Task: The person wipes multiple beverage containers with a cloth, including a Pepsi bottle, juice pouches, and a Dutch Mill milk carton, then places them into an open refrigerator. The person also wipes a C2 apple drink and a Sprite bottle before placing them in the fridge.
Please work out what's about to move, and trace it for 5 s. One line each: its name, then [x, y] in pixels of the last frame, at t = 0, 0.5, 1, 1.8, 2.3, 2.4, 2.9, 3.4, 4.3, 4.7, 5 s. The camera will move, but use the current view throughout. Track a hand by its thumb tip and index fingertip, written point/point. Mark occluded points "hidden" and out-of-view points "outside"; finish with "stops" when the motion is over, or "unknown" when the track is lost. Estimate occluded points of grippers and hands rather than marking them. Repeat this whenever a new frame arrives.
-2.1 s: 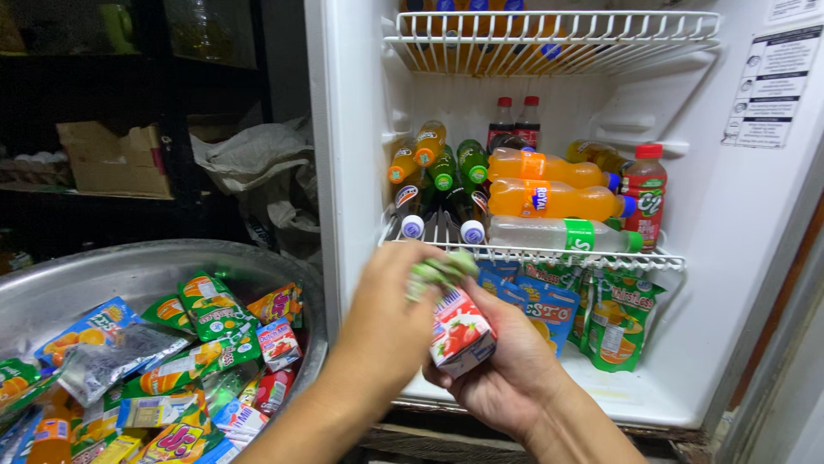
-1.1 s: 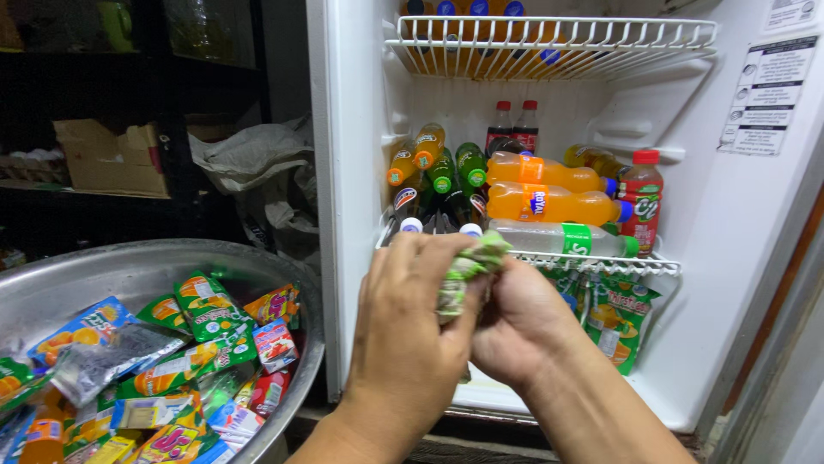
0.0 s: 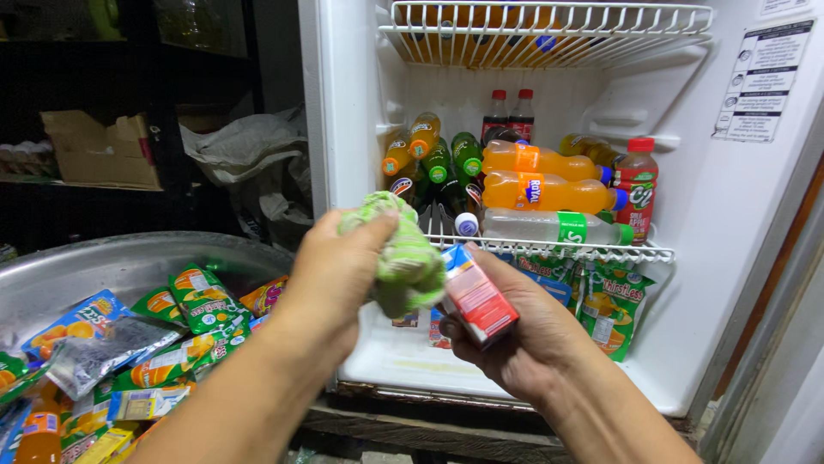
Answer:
green and white striped cloth: [402, 255] [468, 299] [380, 254] [469, 282] [492, 293] [458, 293] [425, 298] [441, 288] [378, 324] [297, 278] [215, 266]
Dutch Mill strawberry milk carton: [476, 296] [524, 330] [465, 295] [489, 259] [471, 250] [486, 291] [466, 301] [485, 315] [470, 313] [441, 333] [437, 331]
left hand: [401, 205]/[396, 209] [457, 248]/[454, 252] [363, 202]/[371, 214] [481, 294]/[460, 272] [485, 319]/[484, 287] [452, 284]/[448, 255] [421, 267]/[404, 262] [474, 255]/[449, 248] [409, 302]/[397, 288] [314, 249]/[315, 253] [222, 239]/[220, 240]
right hand: [475, 248]/[452, 267] [483, 246]/[457, 251] [475, 264]/[439, 274] [502, 238]/[458, 248] [476, 245]/[456, 252] [485, 258]/[454, 266] [483, 282]/[448, 277] [480, 268]/[453, 272] [476, 275]/[462, 285] [445, 324]/[451, 312] [436, 338]/[455, 323]

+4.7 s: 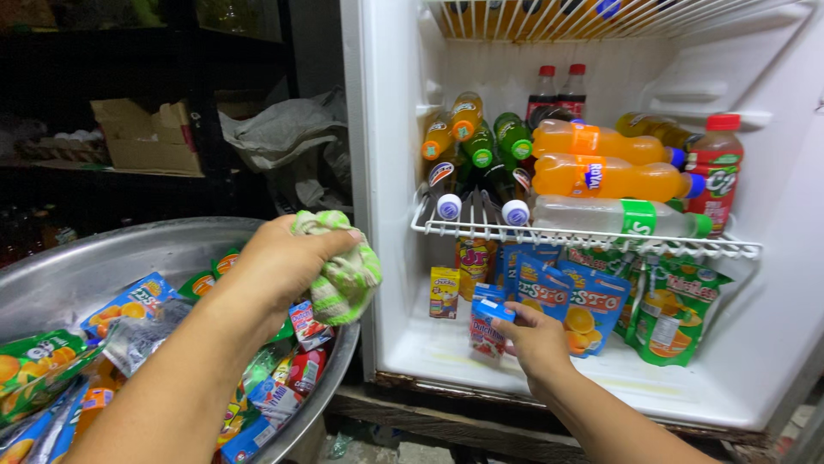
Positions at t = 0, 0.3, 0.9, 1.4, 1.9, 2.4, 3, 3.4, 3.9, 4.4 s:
green and white striped cloth: [340, 271] [251, 253] [301, 335] [331, 309] [451, 280] [430, 281] [542, 262] [485, 260] [518, 296] [526, 296]
Dutch Mill strawberry milk carton: [489, 330] [484, 328] [480, 308] [481, 293] stops
Dutch Mill strawberry milk carton: [309, 325] [309, 325] [321, 293] [362, 270] [523, 323] [606, 257] [582, 315] [543, 319] [578, 281] [564, 283]
left hand: [359, 238]/[359, 243] [258, 224]/[256, 225] [317, 317]/[288, 288] [358, 284]/[343, 278] [492, 197]/[461, 221] [416, 209]/[435, 222] [562, 281]/[560, 235] [489, 272]/[480, 238] [513, 274]/[497, 253] [529, 309]/[522, 262]
right hand: [494, 321]/[500, 307] [482, 334]/[502, 319] [475, 325]/[494, 322] [454, 299]/[434, 322] [523, 266]/[476, 279] [594, 223]/[565, 174] [572, 237]/[530, 246] [547, 255]/[514, 258] [569, 260]/[542, 238] [566, 252]/[535, 246]

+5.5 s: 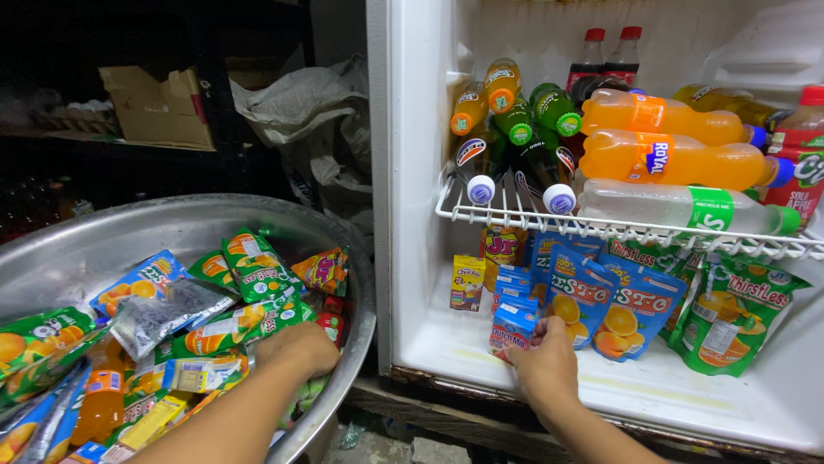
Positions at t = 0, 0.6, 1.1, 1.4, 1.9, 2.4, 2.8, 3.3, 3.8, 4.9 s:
green and white striped cloth: [304, 394] [275, 374] [406, 425] [545, 337] [387, 265] [415, 337] [435, 282] [408, 294] [461, 236] [466, 237]
Dutch Mill strawberry milk carton: [514, 327] [544, 356] [544, 356] [544, 356] [544, 356] hidden hidden hidden hidden hidden
red C2 apple drink bottle: [330, 325] [308, 344] [505, 413] outside [506, 429] [547, 386] [519, 405] [483, 395] [545, 399] [523, 374]
left hand: [326, 352]/[309, 350] [326, 336]/[333, 358] [450, 277]/[412, 324] [561, 298]/[500, 290] [436, 232]/[440, 244] [421, 247]/[451, 262] [458, 254]/[486, 280] [415, 215]/[461, 250] [494, 230]/[482, 248] [460, 227]/[486, 225]
right hand: [507, 348]/[536, 330] [464, 402]/[458, 416] [514, 338]/[460, 358] [590, 333]/[507, 360] outside/[485, 428] [633, 343]/outside [519, 327]/[509, 381] [531, 340]/[459, 425] [532, 267]/[508, 350] [535, 282]/[476, 350]

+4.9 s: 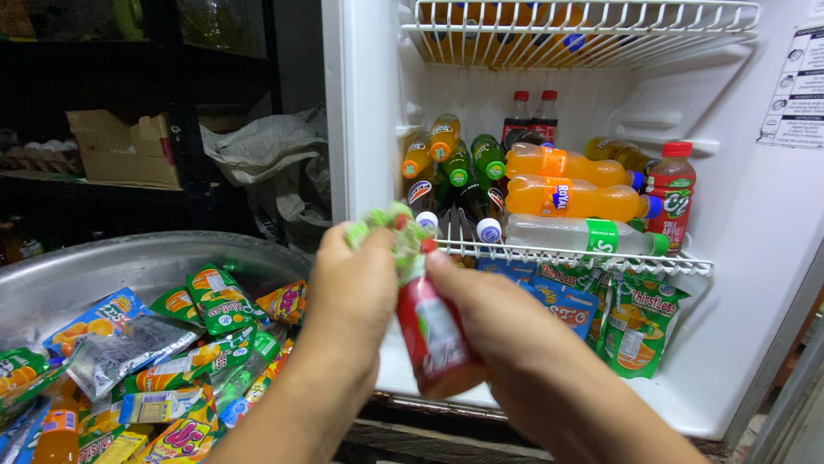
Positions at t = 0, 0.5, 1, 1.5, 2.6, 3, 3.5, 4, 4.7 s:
green and white striped cloth: [394, 237] [384, 261] [456, 259] [461, 251] [477, 249] [388, 252] [416, 304] [441, 321] [454, 274]
red C2 apple drink bottle: [433, 322] [437, 348] [487, 293] hidden hidden [466, 361] [494, 244] [499, 255] [512, 269]
left hand: [389, 230]/[407, 230] [401, 234]/[417, 240] [476, 252]/[475, 252] [464, 248]/[438, 235] [490, 258]/[461, 264] [389, 212]/[419, 223] [438, 251]/[475, 243] [428, 266]/[459, 270] [453, 242]/[465, 253]
right hand: [433, 260]/[402, 307] [444, 259]/[402, 311] [469, 231]/[429, 281] [461, 245]/[427, 270] [489, 222]/[448, 258] [423, 280]/[414, 313] [494, 172]/[485, 186] [495, 174]/[490, 193] [549, 202]/[509, 216]

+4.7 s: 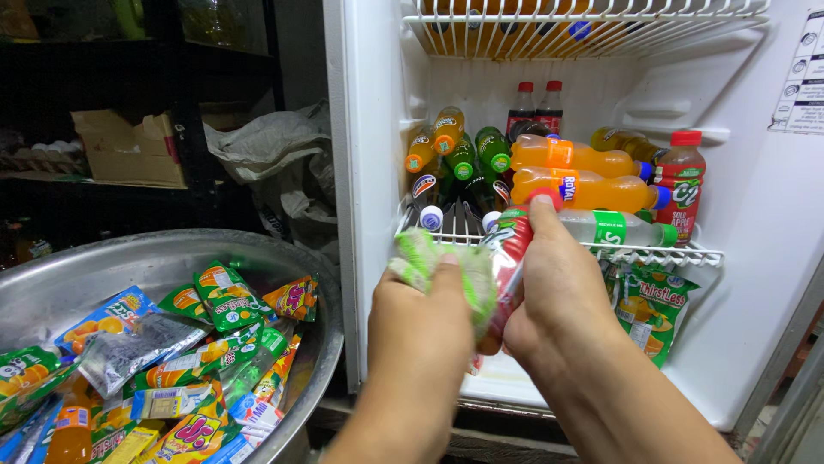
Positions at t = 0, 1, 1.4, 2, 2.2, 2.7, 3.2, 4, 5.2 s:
green and white striped cloth: [451, 273] [403, 251] [324, 242] [407, 349] [432, 371] [394, 332] [327, 250] [362, 291] [468, 369]
red C2 apple drink bottle: [510, 268] [466, 361] [398, 346] [517, 325] [535, 294] [437, 291] [467, 338] [439, 349] [508, 303]
left hand: [449, 242]/[461, 253] [420, 230]/[433, 255] [347, 213]/[366, 223] [437, 294]/[456, 338] [468, 307]/[495, 340] [401, 280]/[412, 275] [361, 183]/[376, 215] [379, 236]/[412, 252] [457, 325]/[478, 334]
right hand: [546, 200]/[506, 215] [443, 260]/[418, 336] [394, 283]/[360, 355] [577, 258]/[564, 268] [600, 222]/[573, 232] [454, 277]/[439, 237] [492, 270]/[422, 383] [396, 299]/[432, 388] [502, 280]/[488, 292]

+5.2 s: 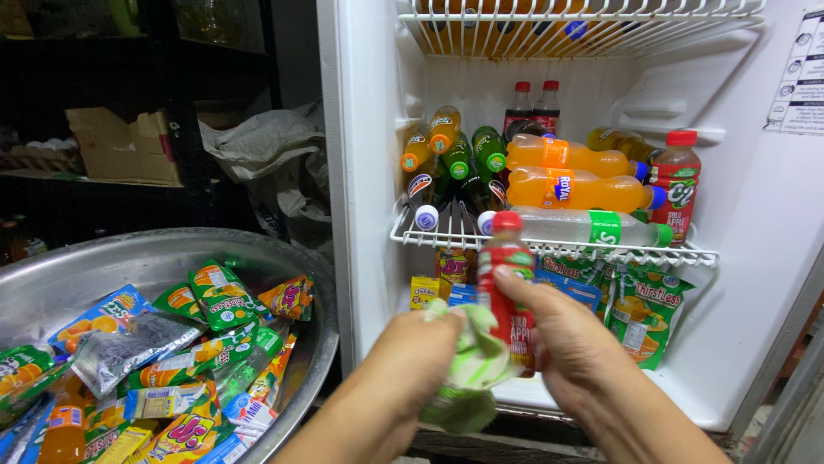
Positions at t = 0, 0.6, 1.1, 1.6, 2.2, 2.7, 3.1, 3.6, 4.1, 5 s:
green and white striped cloth: [466, 363] [314, 303] [183, 307] [260, 377] [237, 392] [168, 321] [257, 254] [441, 236] [497, 289] [394, 213]
red C2 apple drink bottle: [507, 296] [512, 323] [492, 307] [507, 302] stops
clear Sprite bottle with green label: [249, 365] [249, 365] [249, 365] [273, 329] [258, 336] [250, 320] [407, 268] [504, 315] [510, 343] [452, 312]
left hand: [456, 319]/[477, 328] [298, 250]/[317, 265] [174, 257]/[189, 268] [258, 342]/[247, 336] [248, 358]/[224, 325] [247, 285]/[235, 326] [309, 163]/[344, 222] [488, 250]/[454, 250] [512, 248]/[488, 291] [389, 194]/[398, 219]
right hand: [501, 274]/[486, 286] [502, 328]/[517, 315] [485, 326]/[525, 321] [458, 353]/[472, 349] [462, 334]/[459, 345] [400, 345]/[407, 304] [398, 350]/[422, 277] [473, 311]/[476, 347] [454, 371]/[475, 358] [439, 364]/[460, 355]

